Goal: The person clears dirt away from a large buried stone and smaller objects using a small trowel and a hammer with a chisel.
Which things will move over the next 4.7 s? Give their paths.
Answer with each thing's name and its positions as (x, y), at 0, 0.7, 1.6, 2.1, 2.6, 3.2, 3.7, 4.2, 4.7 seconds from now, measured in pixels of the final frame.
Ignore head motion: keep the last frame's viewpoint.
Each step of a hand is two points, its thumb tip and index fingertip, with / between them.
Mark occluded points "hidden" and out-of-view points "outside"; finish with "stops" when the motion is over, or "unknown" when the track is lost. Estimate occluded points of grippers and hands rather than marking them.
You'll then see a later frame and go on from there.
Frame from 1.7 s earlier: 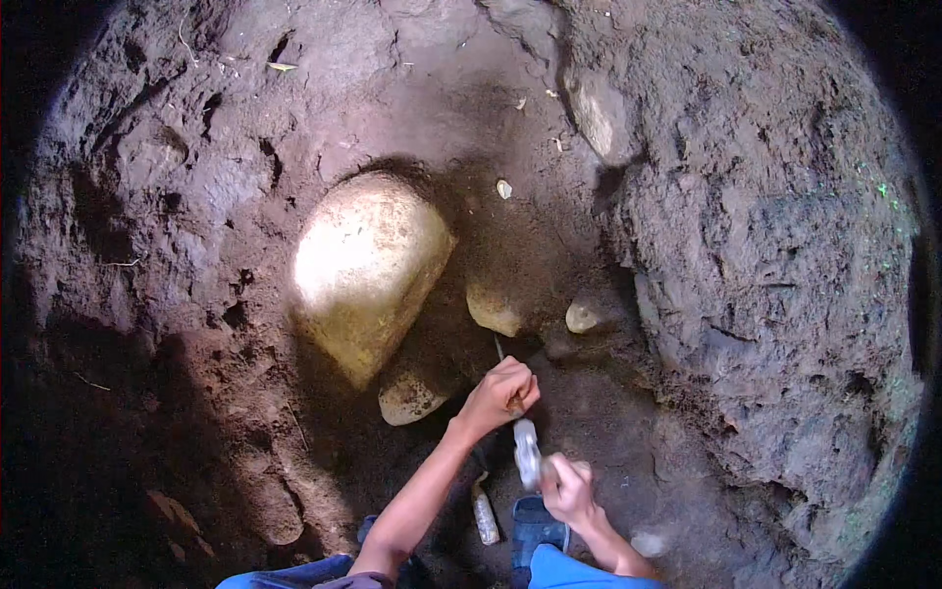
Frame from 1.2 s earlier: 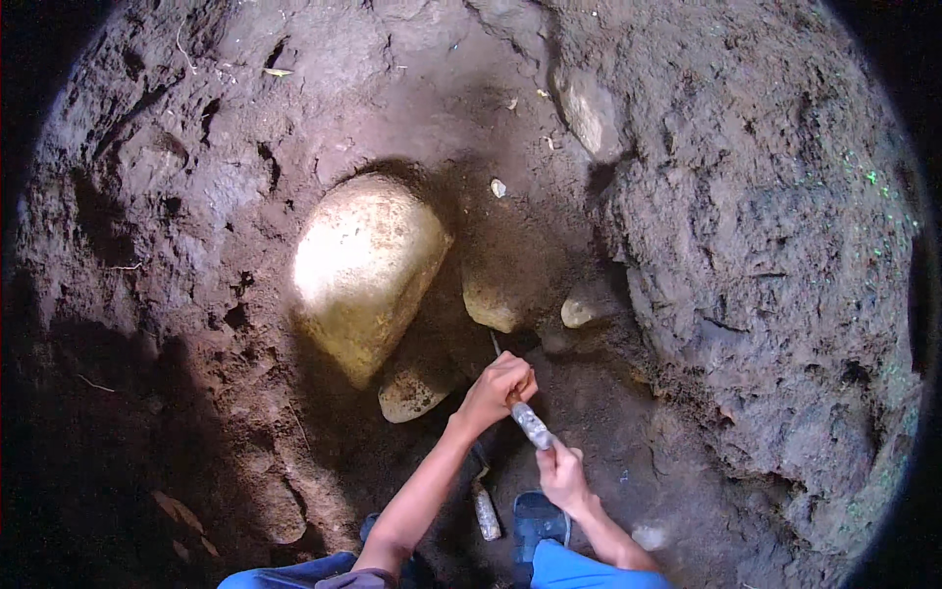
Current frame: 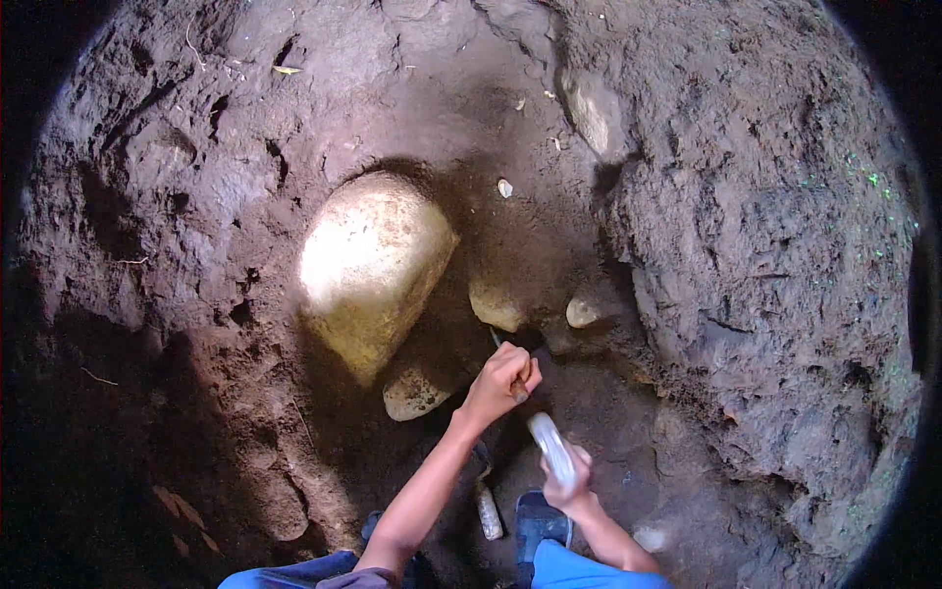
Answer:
small hammer with wooden handle: (556, 458) (552, 418) (591, 461) (572, 458) (533, 439) (538, 433) (565, 473) (573, 443) (571, 441)
thin chisel with wooden handle: (506, 358) (501, 353) (508, 354) (500, 361) (495, 360) (495, 361) (497, 360) (495, 364) (483, 378)
left hand: (535, 367)/(515, 377) (535, 363)/(516, 372) (543, 356)/(525, 363) (535, 362)/(516, 372) (528, 365)/(510, 376) (528, 366)/(510, 375) (532, 369)/(513, 377) (530, 369)/(510, 378) (507, 409)/(494, 410)
right hand: (538, 457)/(543, 455) (546, 441)/(556, 438) (562, 461)/(558, 449) (549, 459)/(555, 447) (531, 456)/(539, 448) (528, 452)/(535, 446) (539, 460)/(543, 460) (560, 457)/(549, 465) (562, 458)/(553, 469)

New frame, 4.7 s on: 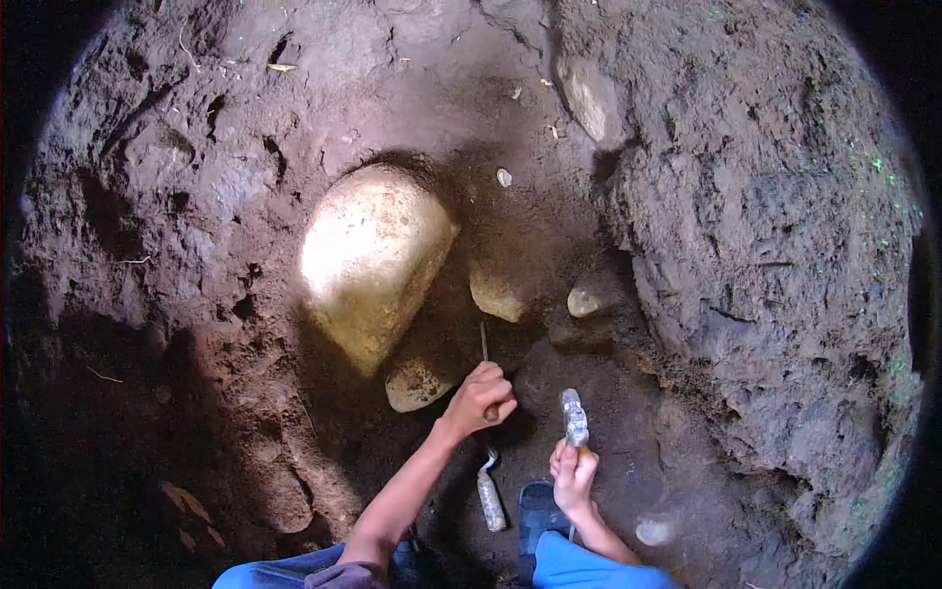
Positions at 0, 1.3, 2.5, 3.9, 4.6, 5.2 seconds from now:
small hammer with wooden handle: (575, 433) (568, 436) (579, 500) (598, 495) (535, 422) (606, 444)
thin chisel with wooden handle: (487, 368) (498, 354) stops
left hand: (511, 400)/(498, 401) (529, 368)/(508, 379) (535, 366)/(512, 373) (537, 354)/(515, 363) (534, 357)/(512, 364) (546, 350)/(525, 371)
right hand: (566, 449)/(557, 461) (558, 450)/(550, 463) (536, 469)/(548, 460) (544, 451)/(556, 445) (534, 435)/(542, 439) (589, 468)/(580, 454)

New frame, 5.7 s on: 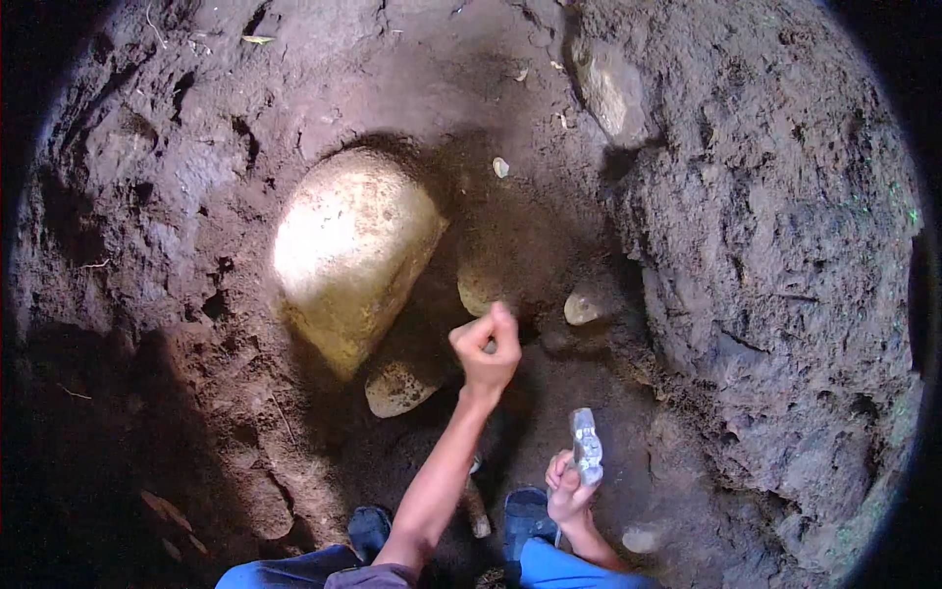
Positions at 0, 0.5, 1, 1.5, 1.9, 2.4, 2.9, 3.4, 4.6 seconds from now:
small hammer with wooden handle: (583, 456) (580, 452) (580, 455) (577, 455) (580, 458) (543, 451) (579, 505) (579, 463) (595, 425)
thin chisel with wooden handle: (487, 331) (438, 335) (472, 382) (501, 373) (517, 371) (517, 366) (514, 370) (519, 373) (548, 357)
left hand: (495, 303)/(495, 339) (403, 330)/(424, 363) (462, 386)/(468, 406) (527, 387)/(502, 405) (557, 390)/(527, 403) (554, 376)/(529, 389) (551, 382)/(526, 393) (558, 385)/(533, 400) (590, 362)/(567, 372)
right hand: (563, 477)/(556, 470) (560, 470)/(552, 472) (561, 472)/(549, 476) (560, 473)/(548, 477) (562, 474)/(554, 474) (538, 472)/(545, 471) (543, 479)/(552, 470) (561, 469)/(567, 466) (594, 445)/(585, 452)

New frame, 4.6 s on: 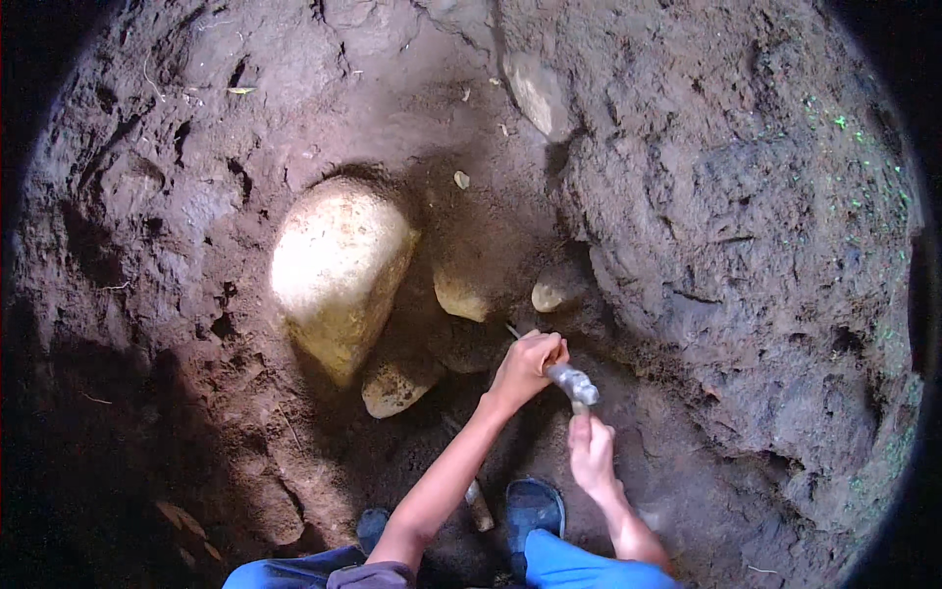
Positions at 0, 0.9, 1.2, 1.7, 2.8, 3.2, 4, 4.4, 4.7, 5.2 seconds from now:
small hammer with wooden handle: (580, 406) (571, 411) (612, 429) (587, 418) (573, 409) (586, 400) (600, 442) (613, 446) (574, 434) (596, 431)
thin chisel with wooden handle: (527, 346) (528, 344) (528, 346) (527, 347) (529, 346) (527, 344) (500, 358) (459, 381) (485, 376) (516, 357)
left hand: (568, 347)/(546, 358) (570, 351)/(549, 359) (569, 355)/(553, 359) (565, 354)/(555, 355) (567, 350)/(548, 357) (565, 346)/(546, 353) (521, 369)/(499, 382) (491, 380)/(468, 404) (524, 387)/(498, 406) (556, 363)/(531, 377)
right hand: (579, 425)/(575, 435) (566, 437)/(568, 446) (589, 442)/(579, 452) (580, 441)/(570, 444) (576, 422)/(571, 428) (607, 425)/(586, 438) (602, 454)/(578, 459) (610, 453)/(584, 464) (574, 443)/(552, 456) (595, 446)/(573, 454)

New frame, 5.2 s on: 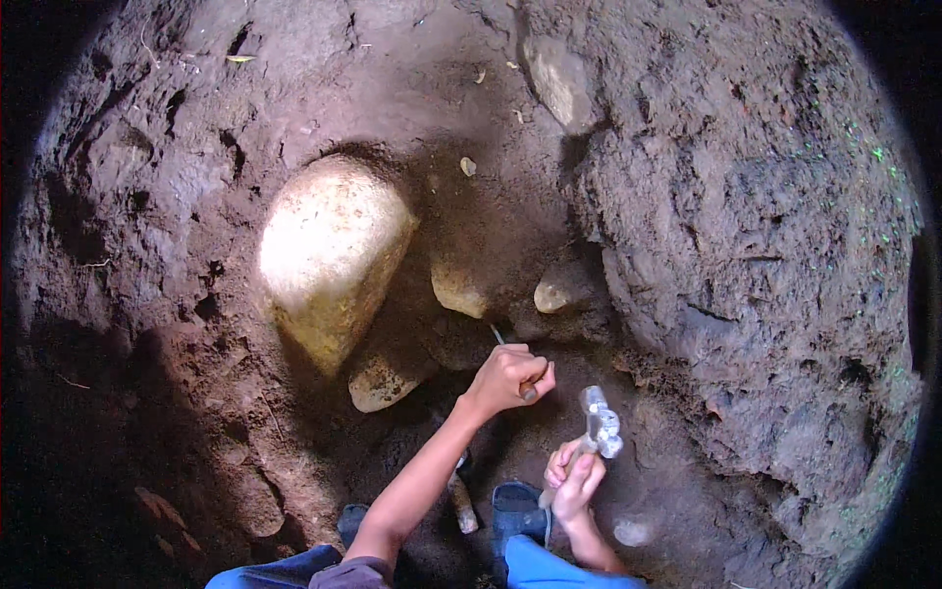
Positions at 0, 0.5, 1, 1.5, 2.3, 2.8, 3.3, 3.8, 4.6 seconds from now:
small hammer with wooden handle: (589, 440) (618, 478) (625, 433) (587, 414) (610, 440) (591, 444) (599, 477) (536, 461) (567, 418)
thin chisel with wooden handle: (509, 358) (516, 347) (515, 347) (510, 349) (511, 361) (502, 356) (501, 358) (490, 361) (402, 381)
left hand: (551, 367)/(524, 380) (554, 347)/(530, 362) (560, 349)/(536, 362) (555, 353)/(529, 366) (562, 369)/(537, 380) (543, 376)/(532, 377) (542, 375)/(519, 383) (531, 376)/(506, 387) (419, 452)/(411, 431)
right hand: (588, 457)/(563, 462) (580, 460)/(572, 463) (614, 449)/(590, 455) (582, 425)/(566, 440) (599, 448)/(579, 460) (580, 458)/(568, 463) (551, 473)/(553, 465) (535, 471)/(536, 463) (552, 402)/(575, 363)

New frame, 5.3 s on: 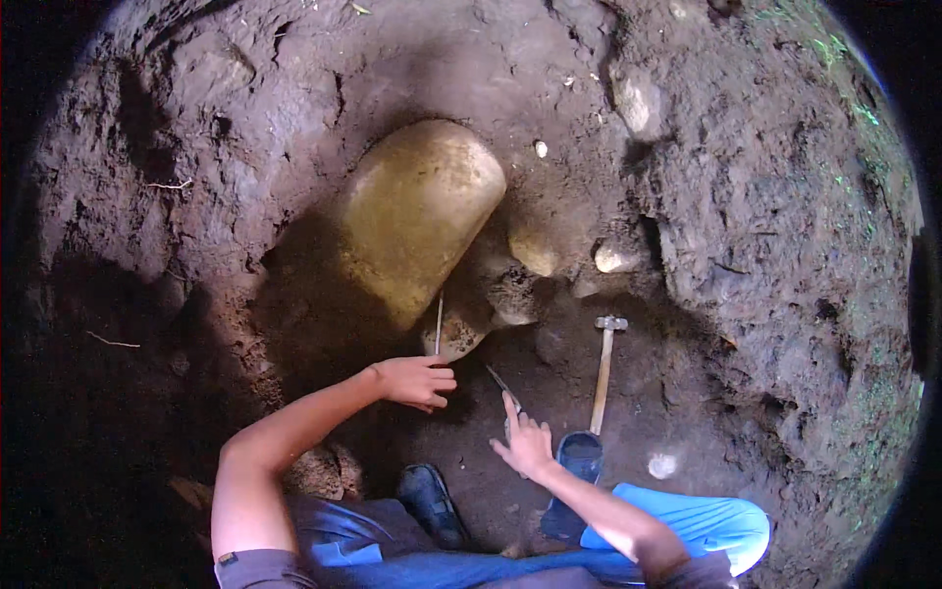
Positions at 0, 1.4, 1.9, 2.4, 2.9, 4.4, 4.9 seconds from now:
thin chisel with wooden handle: (437, 350) (458, 352) (438, 345) (431, 345) (439, 341) (433, 339) (432, 336)
small trowel with pale handle: (514, 403) (568, 318) (548, 342) (546, 341) (552, 350) (556, 343) (561, 329)
left hand: (428, 413)/(437, 401) (429, 408)/(444, 395) (417, 399)/(436, 382) (418, 399)/(435, 382) (420, 394)/(436, 380) (419, 390)/(433, 376) (416, 389)/(432, 374)
right hand: (497, 441)/(510, 392) (555, 338)/(559, 338) (539, 358)/(543, 360) (545, 362)/(552, 356) (543, 382)/(556, 356) (546, 355)/(549, 358) (550, 345)/(551, 348)

